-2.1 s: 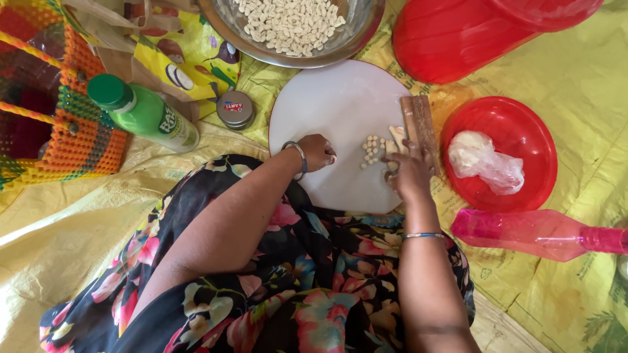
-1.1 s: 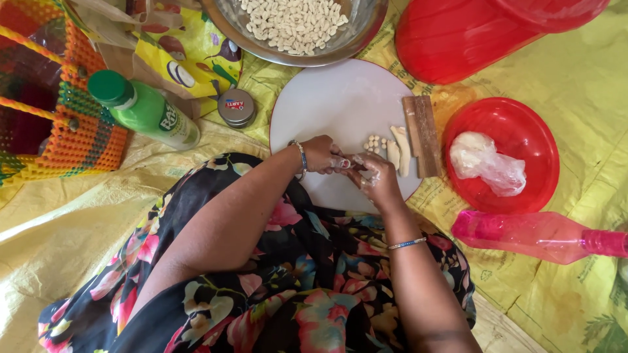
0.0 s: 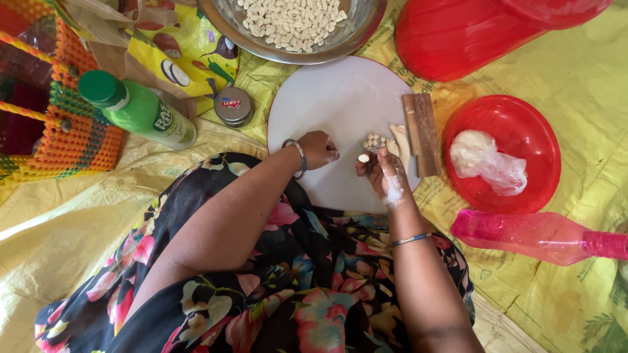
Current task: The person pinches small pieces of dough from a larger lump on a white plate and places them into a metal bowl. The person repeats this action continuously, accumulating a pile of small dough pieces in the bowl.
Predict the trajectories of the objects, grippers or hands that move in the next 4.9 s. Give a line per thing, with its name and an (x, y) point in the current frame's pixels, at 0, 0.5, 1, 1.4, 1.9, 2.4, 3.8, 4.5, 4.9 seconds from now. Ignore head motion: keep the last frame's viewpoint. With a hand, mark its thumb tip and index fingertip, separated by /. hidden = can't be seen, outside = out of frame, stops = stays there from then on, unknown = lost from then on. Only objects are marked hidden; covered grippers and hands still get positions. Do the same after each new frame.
small dough pellet: (363, 158) (389, 149) (415, 140) (412, 140) hidden hidden hidden hidden hidden
left hand: (336, 156)/(333, 156) (335, 158)/(331, 158) (334, 159)/(331, 159) (334, 160)/(331, 160) (334, 162)/(331, 160) (334, 164)/(333, 161) (340, 142)/(334, 146) (341, 151)/(334, 151) (341, 158)/(341, 152)
right hand: (380, 152)/(368, 155) (420, 140)/(419, 138) (426, 139)/(416, 133) (418, 145)/(420, 135) (419, 144)/(423, 136) (388, 160)/(388, 145) (379, 147)/(382, 147) (408, 138)/(403, 140) (348, 156)/(342, 161)

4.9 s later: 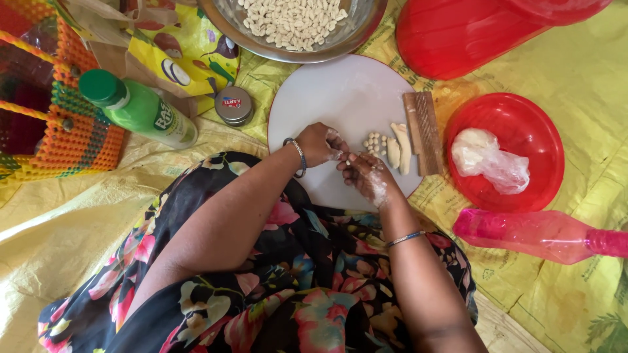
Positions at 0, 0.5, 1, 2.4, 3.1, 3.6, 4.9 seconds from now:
short thick dough lump: (394, 153) (393, 150) (393, 147) (357, 161) (344, 180) (348, 184) (348, 184)
left hand: (342, 157)/(343, 151) (340, 160)/(339, 149) (338, 157)/(336, 149) (342, 155)/(343, 147) (314, 124)/(313, 121) (325, 131)/(326, 133) (321, 141)/(322, 140)
right hand: (350, 155)/(343, 160) (373, 153)/(372, 147) (393, 157)/(403, 150) (341, 160)/(350, 145) (337, 189)/(340, 175) (331, 138)/(333, 129) (338, 136)/(342, 129)

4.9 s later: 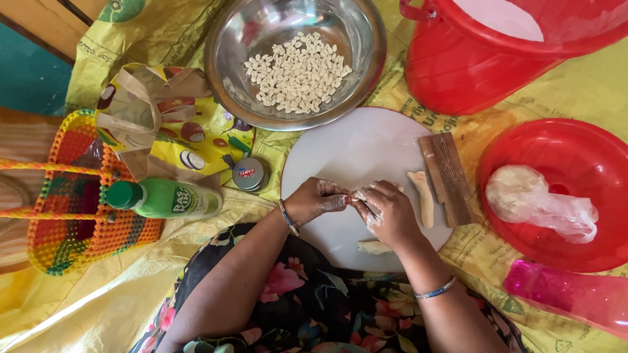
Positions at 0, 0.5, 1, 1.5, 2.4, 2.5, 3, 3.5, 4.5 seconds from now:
short thick dough lump: (374, 246) (374, 246) (374, 246) (374, 246) (374, 246) (374, 246) (374, 246) (374, 246) (359, 221)
left hand: (345, 201)/(350, 197) (345, 194)/(347, 194) (342, 199)/(341, 197) (338, 197)/(344, 194) (342, 202)/(344, 198) (340, 201)/(345, 197) (350, 213)/(346, 206) (350, 201)/(354, 203) (348, 218)/(350, 209)
right hand: (353, 201)/(355, 194) (359, 201)/(360, 197) (384, 180)/(384, 176) (409, 171)/(409, 169) (412, 179)/(413, 178) (404, 191)/(401, 186) (386, 191)/(385, 183) (368, 190)/(369, 186) (357, 234)/(356, 217)

